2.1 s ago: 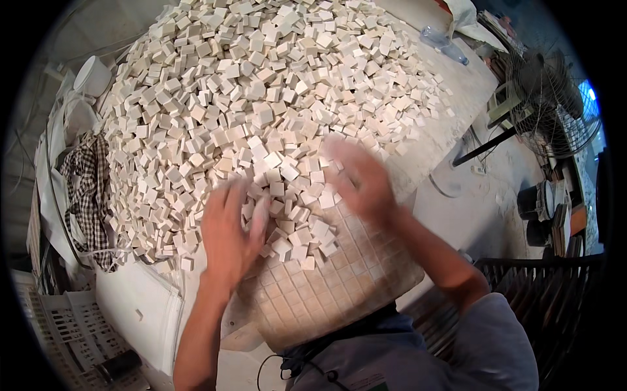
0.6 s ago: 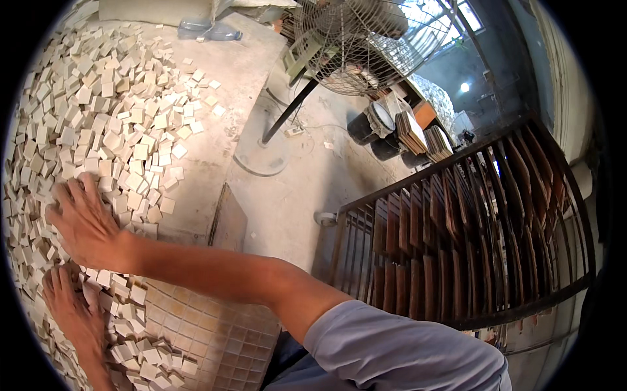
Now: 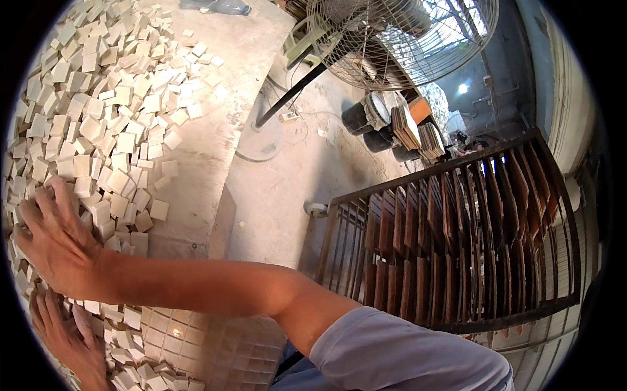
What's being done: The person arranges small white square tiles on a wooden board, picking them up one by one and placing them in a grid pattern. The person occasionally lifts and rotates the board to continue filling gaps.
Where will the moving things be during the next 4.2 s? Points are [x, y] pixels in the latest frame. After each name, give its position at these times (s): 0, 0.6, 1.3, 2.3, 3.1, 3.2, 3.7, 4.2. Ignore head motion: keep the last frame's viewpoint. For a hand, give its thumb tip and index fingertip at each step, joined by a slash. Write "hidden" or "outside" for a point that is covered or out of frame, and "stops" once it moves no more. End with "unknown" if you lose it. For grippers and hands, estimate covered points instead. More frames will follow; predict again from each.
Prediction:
wooden grid board: [186, 337] [186, 337] [186, 337] [198, 369] stops
left hand: [68, 305]/[47, 285] [67, 312]/[49, 300] outside outside [132, 390]/[103, 376] outside/[105, 379] outside/[104, 381] outside/[108, 382]
right hand: [36, 255]/[28, 229] [59, 309]/[37, 266] outside/[120, 389] [188, 382]/[168, 377] [80, 318]/[68, 285] [95, 336]/[78, 307] [49, 310]/[24, 251] [61, 328]/[46, 295]

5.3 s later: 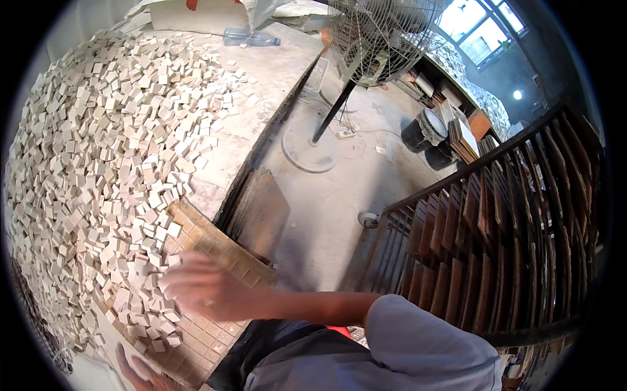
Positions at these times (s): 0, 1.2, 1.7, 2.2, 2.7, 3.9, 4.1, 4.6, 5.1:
wooden grid board: [181, 293] [181, 309] [146, 302] [110, 286] [84, 274] [74, 286] [85, 303] [84, 305] [89, 305]
small white square tile: hidden hidden hidden hidden hidden [147, 300] [162, 316] stops
left hand: [135, 358]/[123, 350] [160, 374]/[178, 375] [148, 380]/[163, 379] [114, 374]/[125, 367] [89, 366]/[98, 356] [95, 387]/[103, 374] outside/[102, 376] outside/[104, 379] outside/[105, 378]
right hand: [180, 297]/[178, 295] [258, 236]/[255, 247] [240, 230]/[243, 243] [207, 198]/[201, 212] [174, 182]/[172, 198] [172, 182]/[172, 204] [172, 186]/[178, 210] [170, 185]/[181, 206] [173, 184]/[173, 207]

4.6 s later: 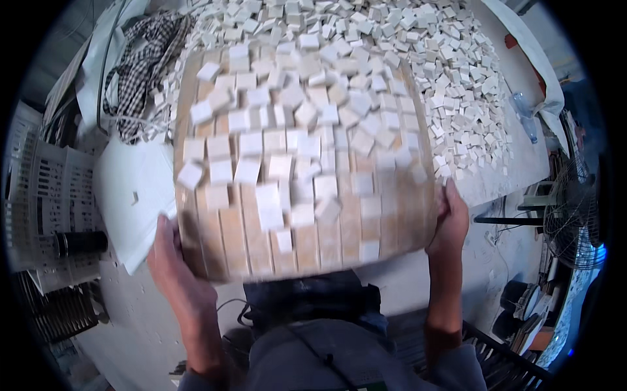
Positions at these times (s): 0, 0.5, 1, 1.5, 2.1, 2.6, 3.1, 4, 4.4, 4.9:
wooden grid board: [306, 156] [310, 162] [318, 164] [316, 170] [313, 183] [315, 263] [318, 247] stops
small white square tile: hidden hidden [350, 228] [350, 236] [353, 249] [341, 316] [340, 298] [335, 302] [337, 296] [327, 305]
small white square tile: [369, 251] [371, 252] [373, 246] [375, 253] [372, 265] [356, 325] [354, 309] [353, 295] [350, 299] [353, 304]
left hand: [160, 213]/[191, 206] [160, 215]/[190, 205] [174, 215]/[197, 219] [172, 226]/[195, 214] [191, 236]/[211, 237] [218, 300]/[231, 308] [236, 280]/[243, 289] [259, 314]/[251, 308] [327, 297]/[330, 286] [316, 304]/[316, 301]
right hand: [447, 172]/[442, 195] [448, 174]/[434, 187] [448, 169]/[439, 187] [455, 176]/[447, 198] [452, 196]/[434, 203] [429, 268]/[413, 281] [413, 264]/[403, 266] [402, 291]/[408, 281] [354, 307]/[356, 295] [355, 308]/[358, 297]

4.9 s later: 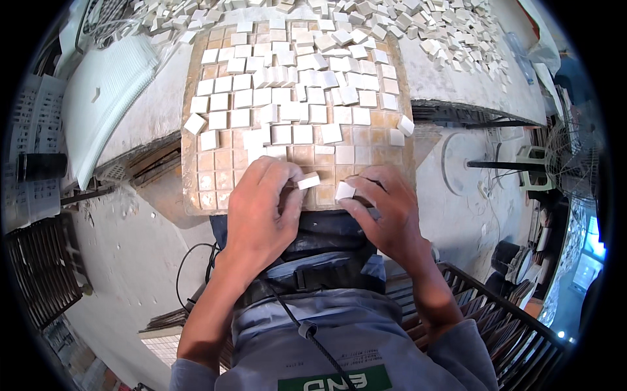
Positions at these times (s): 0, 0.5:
small white square tile: [309, 182] [266, 186]
left hand: [292, 190]/[293, 180] [259, 194]/[251, 188]
right hand: [348, 203]/[352, 183] [427, 148]/[431, 137]

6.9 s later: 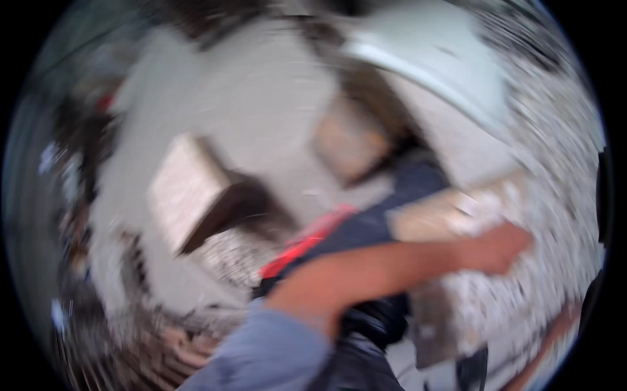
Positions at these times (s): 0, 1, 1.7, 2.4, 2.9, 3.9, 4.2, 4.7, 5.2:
left hand: [509, 262]/[521, 250] [508, 246]/[513, 235] [509, 250]/[516, 239] [510, 249]/[517, 238] [508, 246]/[515, 236] [511, 247]/[516, 237] [509, 247]/[514, 235] [512, 248]/[514, 237] [502, 252]/[511, 243]
right hand: [571, 306]/[580, 299] [538, 315]/[545, 308] [537, 283]/[540, 276] [538, 220]/[544, 202] [574, 205]/[579, 200] [550, 271]/[553, 267] [552, 306]/[558, 299] [524, 303]/[536, 296] [510, 146]/[531, 143]

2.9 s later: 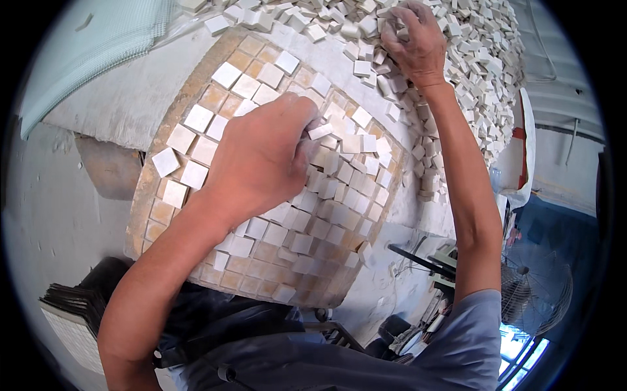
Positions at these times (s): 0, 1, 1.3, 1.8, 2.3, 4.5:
left hand: [309, 141]/[305, 125] [316, 138]/[309, 124] [312, 140]/[306, 123] [318, 138]/[307, 125] [310, 152]/[312, 133] [377, 153]/[381, 125]
right hand: [389, 24]/[393, 14] [411, 107]/[411, 101] [447, 139]/[450, 128] [401, 175]/[412, 154] [233, 35]/[265, 7] unknown

